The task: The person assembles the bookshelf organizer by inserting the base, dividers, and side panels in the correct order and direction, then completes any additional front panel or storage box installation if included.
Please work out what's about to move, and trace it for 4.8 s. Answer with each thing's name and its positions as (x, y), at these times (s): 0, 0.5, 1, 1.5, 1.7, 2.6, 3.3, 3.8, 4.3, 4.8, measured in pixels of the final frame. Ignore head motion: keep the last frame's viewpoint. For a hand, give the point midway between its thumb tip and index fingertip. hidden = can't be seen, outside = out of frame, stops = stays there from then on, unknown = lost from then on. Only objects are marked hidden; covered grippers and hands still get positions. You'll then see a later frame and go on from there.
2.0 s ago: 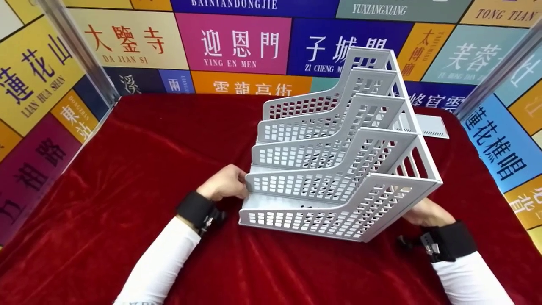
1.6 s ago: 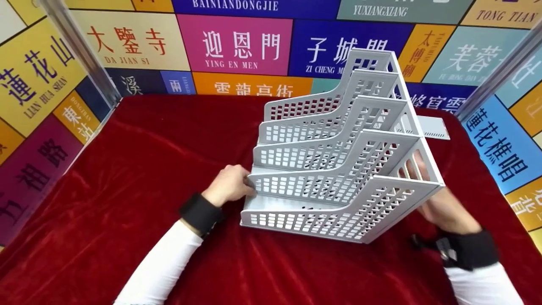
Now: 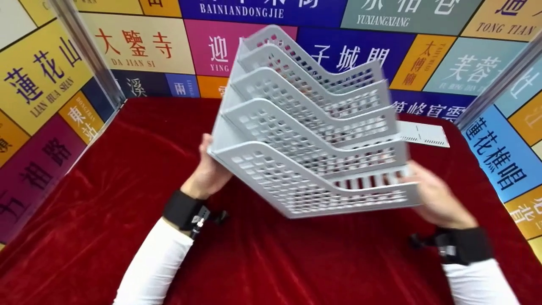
gray slotted file organizer: (309, 136) (294, 143) (301, 144) (308, 145) (309, 145) (307, 146) (305, 146) (290, 143) (287, 147) (285, 147)
long gray front panel: (417, 133) (417, 133) (417, 133) (417, 133) (417, 133) (417, 133) (417, 133) (417, 133) (417, 133) (397, 132)
left hand: (233, 129) (244, 135) (256, 133) (273, 135) (282, 128) (281, 137) (272, 124) (246, 115) (239, 115) (239, 114)

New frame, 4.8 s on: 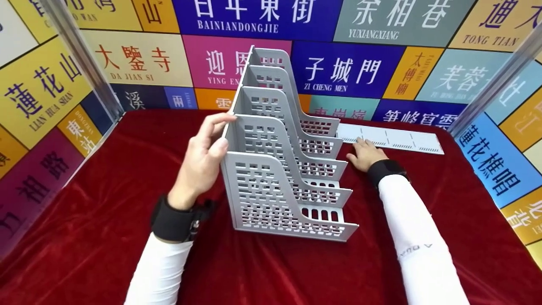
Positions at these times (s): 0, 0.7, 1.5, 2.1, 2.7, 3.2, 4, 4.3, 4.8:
long gray front panel: (390, 139) (402, 143) (414, 168) (403, 162) (391, 156) (362, 163) (357, 159) stops
right hand: (355, 145) (383, 142) (387, 180) unknown

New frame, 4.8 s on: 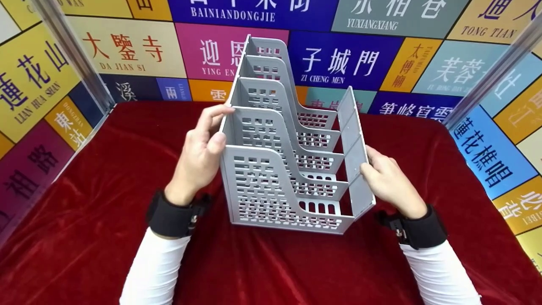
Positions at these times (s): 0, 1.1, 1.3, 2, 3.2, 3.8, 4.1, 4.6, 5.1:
gray slotted file organizer: (279, 147) (279, 147) (279, 147) (282, 148) (284, 153) (293, 151) (290, 145) (293, 135) (299, 125)
long gray front panel: (355, 153) (350, 155) (346, 159) (344, 163) (349, 169) (361, 171) (362, 169) (350, 179) (345, 174)
left hand: (236, 118) (236, 119) (236, 118) (237, 120) (251, 182) (254, 173) (250, 165) (238, 123) (284, 183)
right hand: (363, 152) (355, 149) (350, 154) (342, 131) (340, 155) (358, 148) (357, 143) (355, 152) (358, 147)

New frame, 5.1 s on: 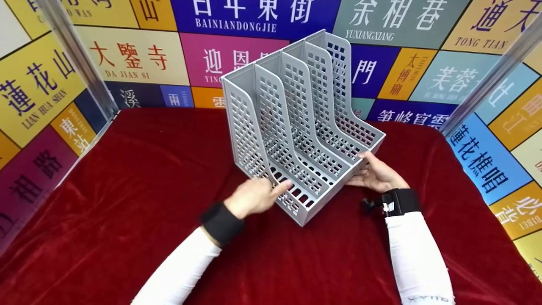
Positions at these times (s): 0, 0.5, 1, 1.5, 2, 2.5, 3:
gray slotted file organizer: (299, 131) (301, 134) (303, 131) (309, 116) (301, 117) (301, 118) hidden
long gray front panel: (345, 179) (344, 182) (342, 182) (324, 175) (308, 175) (308, 175) hidden
left hand: (285, 187) (285, 190) (283, 180) (270, 154) (252, 148) (261, 157) unknown
right hand: (357, 153) (383, 142) (376, 145) (372, 155) (371, 153) (366, 155) unknown

